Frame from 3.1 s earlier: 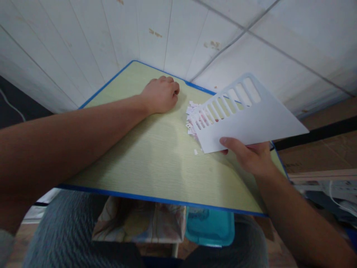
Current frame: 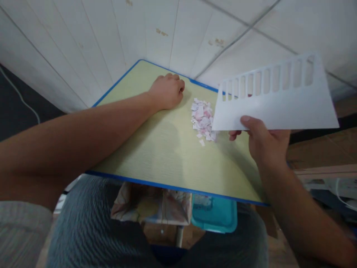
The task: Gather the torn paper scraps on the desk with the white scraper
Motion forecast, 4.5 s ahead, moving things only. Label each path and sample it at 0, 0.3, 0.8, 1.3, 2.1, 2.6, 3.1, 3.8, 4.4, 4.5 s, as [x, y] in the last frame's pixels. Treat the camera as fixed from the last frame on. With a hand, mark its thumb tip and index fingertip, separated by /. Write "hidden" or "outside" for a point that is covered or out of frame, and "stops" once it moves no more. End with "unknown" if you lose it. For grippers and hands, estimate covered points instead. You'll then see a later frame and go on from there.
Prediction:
white slotted plastic scraper: hidden [266, 127] [256, 134] [255, 134] [244, 137] [243, 144] [237, 149] [231, 153] [254, 152] [271, 153]
left hand: [181, 94]/[184, 93] [175, 96]/[176, 94] [159, 115]/[159, 107] [160, 115]/[159, 107] [160, 115]/[159, 107] [160, 115]/[160, 108] stops

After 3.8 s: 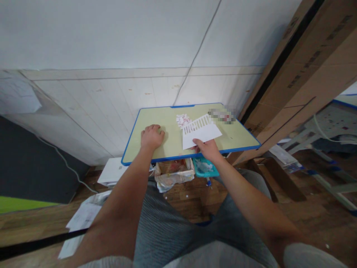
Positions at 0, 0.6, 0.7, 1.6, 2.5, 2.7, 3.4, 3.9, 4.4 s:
white slotted plastic scraper: [201, 132] [212, 127] [222, 123] [209, 126] [212, 126] [213, 124] [213, 124] [215, 124] [212, 125]
right hand: [191, 141]/[193, 144] [203, 133]/[204, 133] [210, 130]/[211, 129] [203, 133]/[202, 135] [203, 132]/[205, 136] [202, 131]/[203, 133] [204, 130]/[204, 137] [206, 130]/[206, 137] [202, 130]/[204, 136]

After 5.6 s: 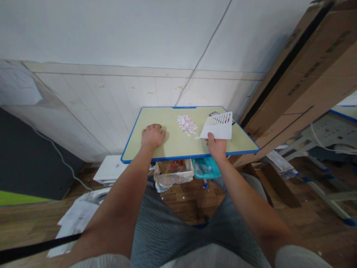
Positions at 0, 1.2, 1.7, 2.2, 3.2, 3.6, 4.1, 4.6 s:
white slotted plastic scraper: [218, 127] [218, 130] [217, 130] [218, 132] [216, 124] [214, 122] [215, 123] [210, 126]
right hand: [209, 133]/[207, 138] [210, 135]/[211, 136] [209, 137]/[210, 139] [213, 138]/[216, 140] [207, 131]/[208, 131] [206, 130]/[206, 130] [208, 131]/[208, 131] [208, 134]/[209, 134]

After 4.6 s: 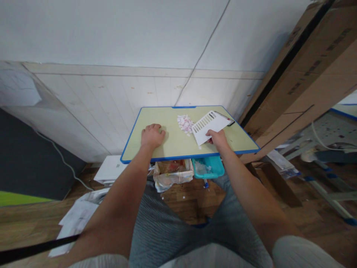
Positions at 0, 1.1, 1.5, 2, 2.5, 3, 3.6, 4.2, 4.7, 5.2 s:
right hand: [208, 134]/[209, 134] [209, 130]/[211, 133] [209, 128]/[210, 131] [210, 127]/[211, 130] [205, 128]/[209, 128] [207, 131]/[208, 130] [213, 130]/[213, 130] [210, 131]/[211, 132] [210, 132]/[211, 133] [212, 130]/[214, 127]

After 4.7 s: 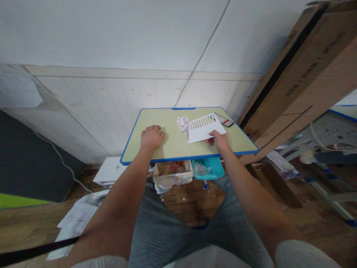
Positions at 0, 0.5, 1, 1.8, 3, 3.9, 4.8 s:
white slotted plastic scraper: [206, 127] [211, 125] [213, 125] [203, 115] [206, 130] [199, 138] [191, 138]
left hand: [162, 132]/[160, 129] [162, 132]/[160, 129] [161, 133]/[160, 130] [159, 125]/[159, 126] [168, 119]/[167, 116] [169, 117]/[169, 114] [161, 122]/[160, 120]
right hand: [210, 133]/[210, 134] [212, 131]/[213, 129] [211, 130]/[213, 128] [201, 119]/[201, 121] [201, 136]/[202, 147] [195, 146]/[198, 156] [188, 146]/[192, 157]

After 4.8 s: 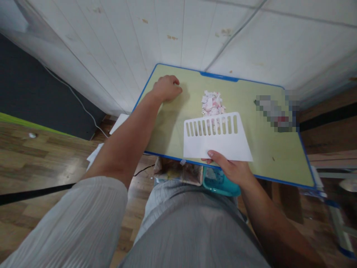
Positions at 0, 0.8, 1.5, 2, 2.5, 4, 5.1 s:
white slotted plastic scraper: [215, 138] [247, 122] [236, 147] [262, 150] [267, 149] [244, 144] [233, 144]
right hand: [207, 152]/[207, 162] [232, 129]/[229, 135] [224, 156]/[223, 170] [248, 159]/[253, 166] [257, 159]/[262, 160] [233, 153]/[235, 169] [223, 153]/[224, 167]

